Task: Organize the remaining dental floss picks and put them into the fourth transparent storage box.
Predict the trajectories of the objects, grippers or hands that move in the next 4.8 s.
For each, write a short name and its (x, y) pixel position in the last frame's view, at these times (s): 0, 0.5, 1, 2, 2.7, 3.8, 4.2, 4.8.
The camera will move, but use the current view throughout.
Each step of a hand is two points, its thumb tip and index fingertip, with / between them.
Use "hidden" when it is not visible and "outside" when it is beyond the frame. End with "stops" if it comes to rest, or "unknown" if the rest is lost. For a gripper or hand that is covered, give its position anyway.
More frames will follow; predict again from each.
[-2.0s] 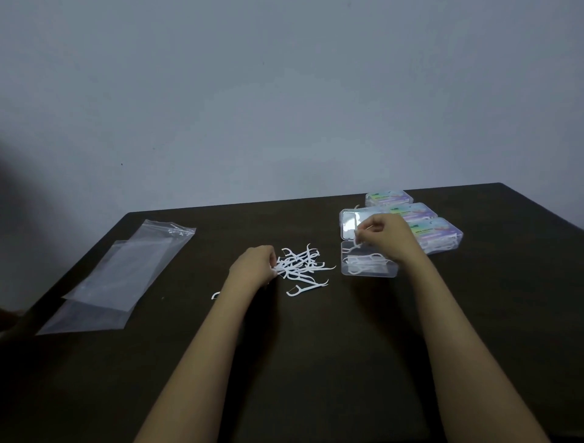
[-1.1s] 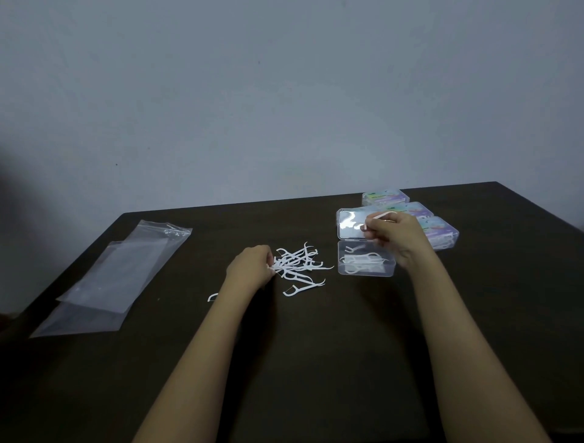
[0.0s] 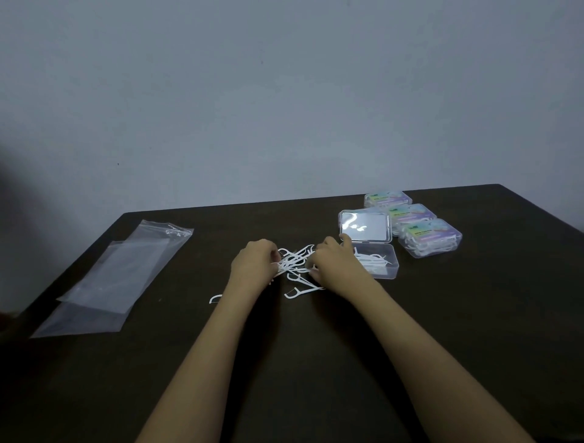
white floss pick: (278, 259) (279, 244) (287, 235) (346, 237) hidden hidden hidden hidden
white floss pick: hidden (307, 276) (307, 272) (379, 231) hidden hidden hidden hidden
white floss pick: (216, 298) (216, 298) (216, 298) (216, 298) hidden (232, 295) (256, 266) (280, 254)
left hand: (271, 261)/(278, 258) (273, 246)/(275, 244) (284, 246)/(291, 234) (347, 239)/(356, 226) (311, 240)/(316, 229) (239, 290)/(236, 286) (247, 267)/(251, 273) (271, 271)/(274, 272)
right hand: (311, 261)/(308, 262) (309, 273)/(310, 267) (312, 279)/(312, 285) (380, 236)/(378, 229) (350, 234)/(342, 232) (314, 275)/(311, 275) (303, 289)/(311, 292) (310, 296)/(318, 293)

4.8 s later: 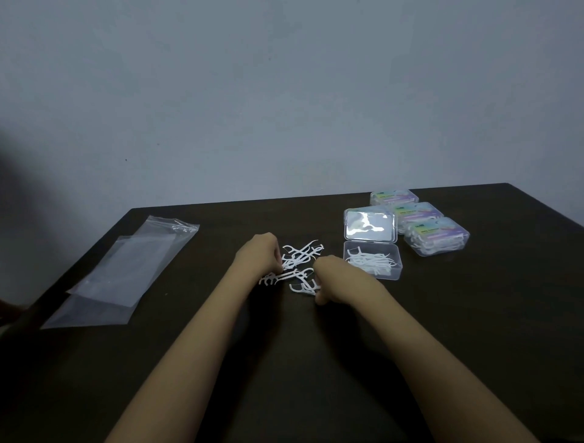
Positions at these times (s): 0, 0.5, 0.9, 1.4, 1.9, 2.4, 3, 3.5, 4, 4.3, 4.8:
white floss pick: (285, 250) (307, 239) (326, 230) hidden hidden hidden hidden hidden hidden hidden hidden
small bunch of white floss picks: (308, 289) (325, 255) (361, 252) hidden hidden hidden hidden hidden hidden hidden hidden
small bunch of white floss picks: hidden hidden hidden hidden (294, 259) (292, 267) (287, 267) (304, 245) (383, 250) hidden hidden
left hand: (276, 267)/(279, 268) (273, 258)/(276, 262) (318, 228)/(316, 236) (367, 244)/(370, 235) (291, 265)/(288, 249) (280, 268)/(283, 264) (273, 267)/(279, 269) (300, 250)/(301, 247) (375, 251)/(376, 242) (338, 238)/(334, 233) (282, 270)/(279, 270)
right hand: (315, 293)/(323, 289) (328, 266)/(338, 271) (368, 252)/(371, 253) (396, 235)/(390, 231) (322, 257)/(312, 248) (315, 261)/(312, 255) (307, 260)/(307, 261) (356, 228)/(358, 229) (401, 232)/(394, 225) (373, 230)/(366, 224) (307, 274)/(308, 257)

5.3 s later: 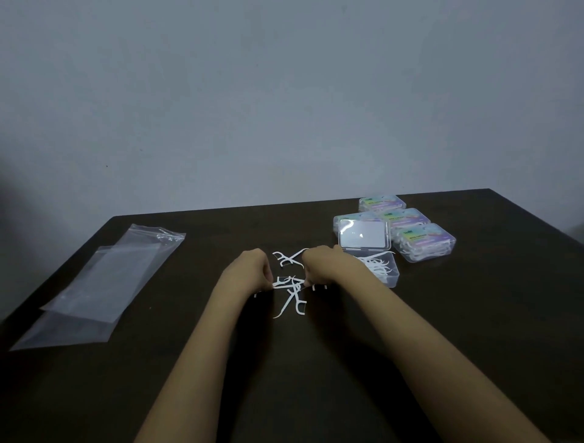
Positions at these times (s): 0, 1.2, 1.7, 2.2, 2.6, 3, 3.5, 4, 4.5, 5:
white floss pick: (312, 285) (382, 254) (366, 256) hidden hidden hidden hidden hidden hidden hidden
pair of white floss picks: (289, 258) (289, 258) (289, 258) (294, 256) (295, 258) (287, 266) (285, 273) (287, 272) (291, 273) (292, 276)
left hand: (269, 283)/(272, 285) (365, 252)/(369, 253) (308, 245)/(308, 244) (293, 257)/(291, 254) (290, 260)/(299, 257) (280, 264)/(285, 261) (284, 278)/(279, 271) (282, 276)/(281, 280) (277, 277)/(276, 275) (275, 281)/(277, 275)
right hand: (302, 279)/(306, 268) (387, 249)/(385, 247) (378, 248)/(374, 244) (369, 249)/(368, 241) (310, 264)/(310, 258) (296, 286)/(288, 275) (305, 286)/(305, 278) (306, 286)/(305, 280) (311, 284)/(306, 277) (306, 288)/(305, 284)

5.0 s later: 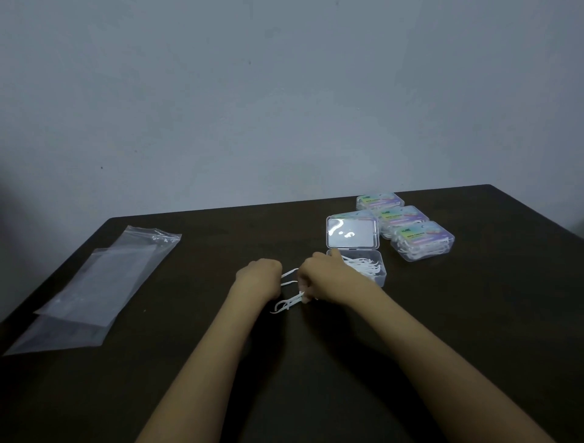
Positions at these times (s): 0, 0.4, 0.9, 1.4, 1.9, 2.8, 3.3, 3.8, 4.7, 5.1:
clear hinged floss box: (361, 266) (361, 266) (361, 266) (361, 266) (361, 266) (361, 266) (361, 266) (361, 266) (349, 265) (338, 264)
pair of white floss picks: (287, 277) (283, 284) (280, 284) (280, 272) (292, 256) (351, 254) hidden hidden hidden hidden
small bunch of white floss picks: (290, 302) (290, 298) (291, 300) (289, 296) (304, 267) (362, 252) hidden hidden hidden hidden
white floss pick: hidden hidden hidden hidden hidden hidden hidden (314, 269) (293, 260) hidden
left hand: (270, 282)/(272, 276) (273, 292)/(272, 293) (275, 292)/(275, 294) (278, 283)/(275, 284) (292, 272)/(284, 267) (348, 263)/(338, 253) (359, 250)/(357, 242) (327, 246)/(322, 246) (286, 271)/(282, 267) (324, 241)/(320, 238)
right hand: (301, 289)/(300, 285) (303, 289)/(299, 281) (299, 297)/(298, 288) (298, 293)/(297, 288) (308, 266)/(307, 262) (368, 250)/(362, 244) (375, 226)/(373, 225) (379, 230)/(373, 229) (366, 240)/(362, 245) (355, 240)/(349, 239)

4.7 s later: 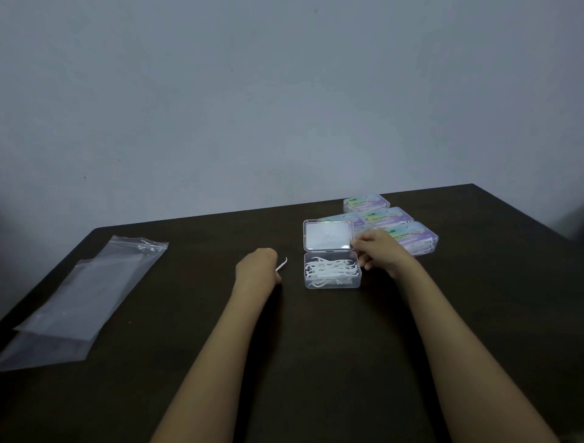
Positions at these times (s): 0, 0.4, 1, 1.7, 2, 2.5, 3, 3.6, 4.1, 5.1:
clear hinged floss box: (332, 269) (321, 268) (307, 270) (302, 256) (296, 247) (282, 225) (284, 207) stops
floss box with pastel label: (344, 219) (344, 219) (344, 219) (340, 228) (339, 227) (325, 215) (321, 202) stops
left hand: (274, 276)/(270, 272) (310, 245)/(307, 242) (310, 259)/(300, 228) (305, 268)/(308, 238) (304, 259)/(297, 232) (292, 239)/(285, 213) (294, 220)/(288, 195) (299, 214)/(293, 187) (302, 216)/(298, 189) (368, 237)/(373, 201)
right hand: (352, 242)/(348, 247) (341, 243)/(336, 242) (330, 251)/(324, 246) (350, 241)/(344, 224) (341, 243)/(337, 219) (322, 231)/(322, 207) (313, 216)/(316, 194) (323, 215)/(333, 194) (328, 213)/(340, 179) (387, 233)/(411, 206)

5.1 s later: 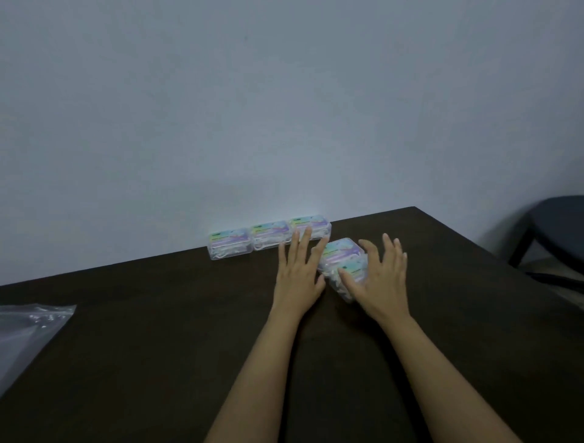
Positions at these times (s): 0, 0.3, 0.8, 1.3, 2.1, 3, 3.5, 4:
floss box with pastel label: (339, 253) (340, 252) (282, 238) (251, 224) (259, 222) (259, 222) (259, 222) hidden
floss box with pastel label: (352, 276) (361, 275) (348, 246) (304, 219) (296, 214) (296, 214) (296, 214) hidden
clear zip plastic bag: (26, 335) (26, 335) (26, 335) (26, 335) (26, 335) (36, 337) (23, 346) outside
left hand: (322, 275)/(323, 235) (330, 267)/(333, 245) (276, 252)/(276, 240) (240, 233)/(241, 226) (199, 272)/(191, 255) outside outside unknown
right hand: (340, 270)/(361, 239) (341, 288)/(361, 249) (327, 259)/(349, 229) (282, 229)/(300, 207) (259, 241)/(275, 225) outside outside unknown

